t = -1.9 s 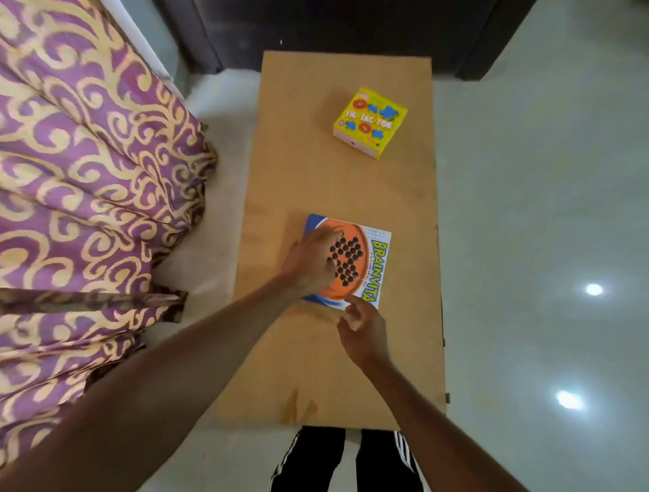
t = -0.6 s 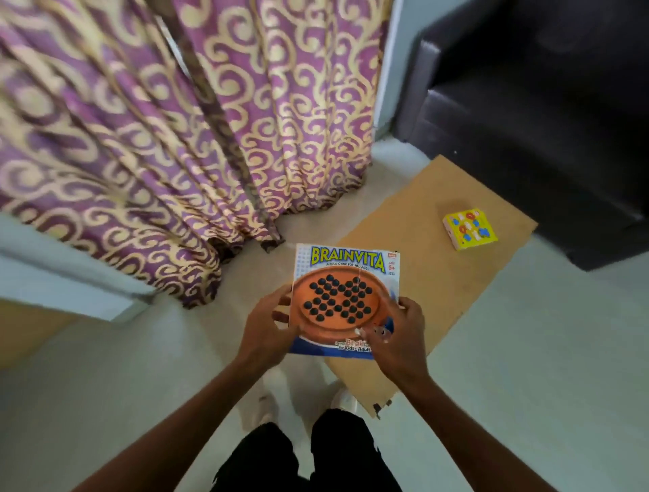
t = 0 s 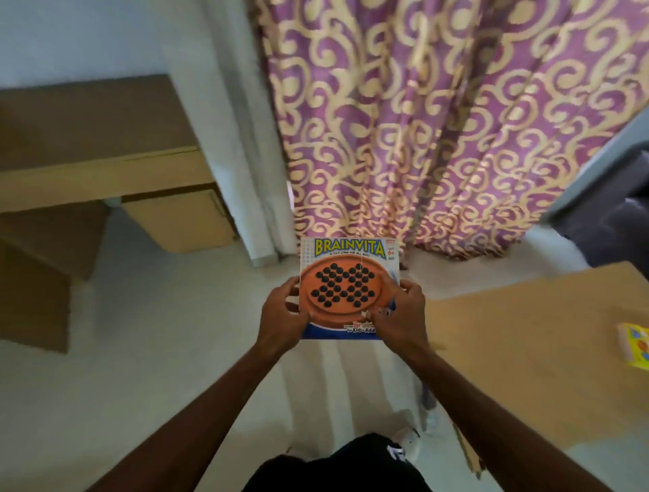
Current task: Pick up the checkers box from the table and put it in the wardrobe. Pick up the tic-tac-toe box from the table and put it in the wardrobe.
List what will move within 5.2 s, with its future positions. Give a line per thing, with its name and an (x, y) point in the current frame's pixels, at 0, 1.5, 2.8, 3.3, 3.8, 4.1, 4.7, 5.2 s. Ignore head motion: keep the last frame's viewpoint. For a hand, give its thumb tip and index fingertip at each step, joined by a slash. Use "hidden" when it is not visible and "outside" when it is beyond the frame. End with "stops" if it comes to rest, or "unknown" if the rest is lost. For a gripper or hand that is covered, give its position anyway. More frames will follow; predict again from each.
Brainvita checkers box: (349, 288) outside outside outside outside outside outside hidden
left hand: (316, 309)/(306, 280) outside outside outside outside outside outside outside
right hand: (369, 308)/(382, 273) outside outside outside outside outside outside outside

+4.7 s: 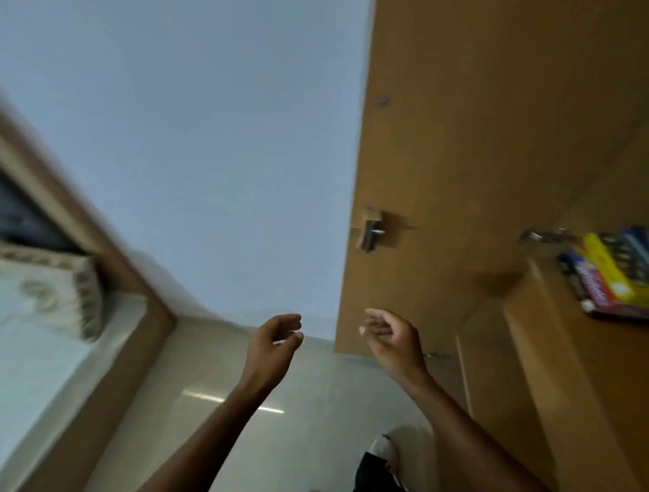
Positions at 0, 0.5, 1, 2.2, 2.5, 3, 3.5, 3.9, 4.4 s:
left hand: (300, 335)/(302, 320) outside outside unknown
right hand: (362, 331)/(365, 316) (45, 383)/(45, 367) outside unknown

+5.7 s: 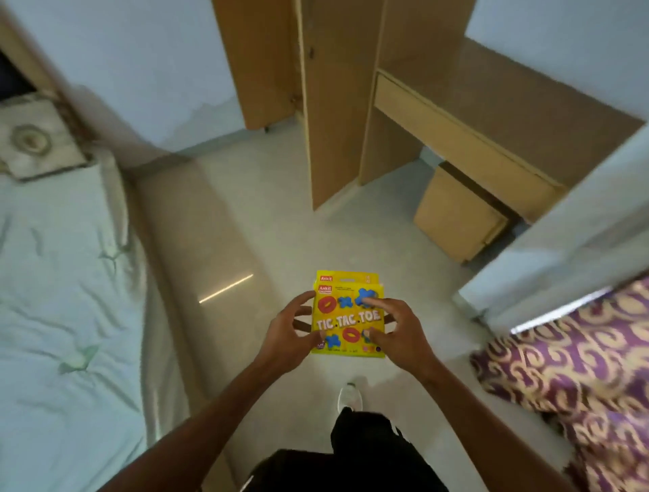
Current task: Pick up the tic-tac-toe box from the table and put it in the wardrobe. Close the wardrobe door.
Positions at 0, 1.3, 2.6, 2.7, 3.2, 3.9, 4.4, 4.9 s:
yellow tic-tac-toe box: (348, 313) (181, 79) outside outside outside outside stops
left hand: (324, 334)/(316, 295) (168, 83)/(157, 67) outside outside outside outside outside outside
right hand: (367, 338)/(363, 304) (192, 81)/(188, 66) outside outside outside outside outside outside

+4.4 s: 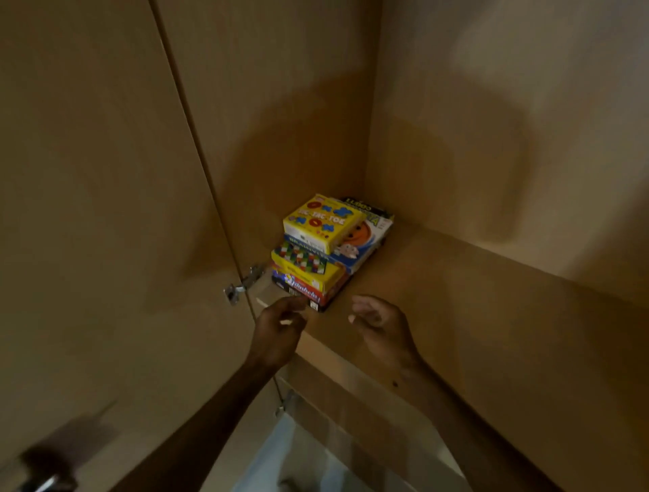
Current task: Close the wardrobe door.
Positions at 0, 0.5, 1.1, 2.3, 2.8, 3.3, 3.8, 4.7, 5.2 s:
left hand: (301, 317)/(306, 304) (268, 464)/(278, 441) outside unknown
right hand: (350, 316)/(351, 299) (348, 480)/(347, 461) unknown

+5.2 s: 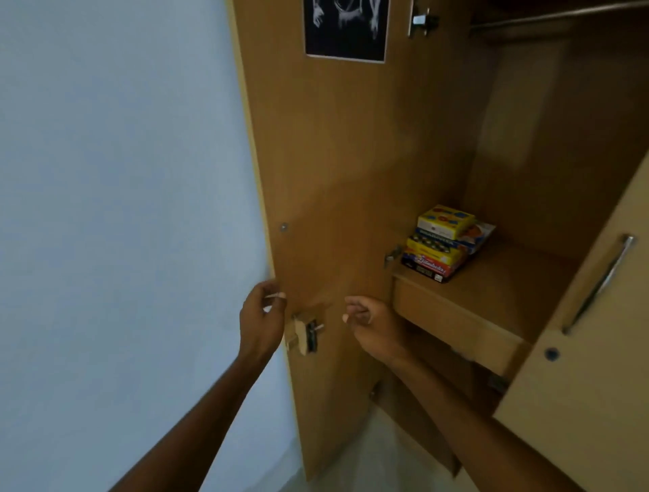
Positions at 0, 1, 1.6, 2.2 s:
wooden wardrobe door: (335, 213) (428, 212) (475, 192) (478, 182)
left hand: (281, 293)/(280, 283) (428, 295)/(435, 295) (533, 278)/(537, 280) (552, 264)/(553, 262)
right hand: (346, 316)/(344, 300) (440, 326)/(474, 317) (548, 301)/(642, 285) (563, 271)/outside

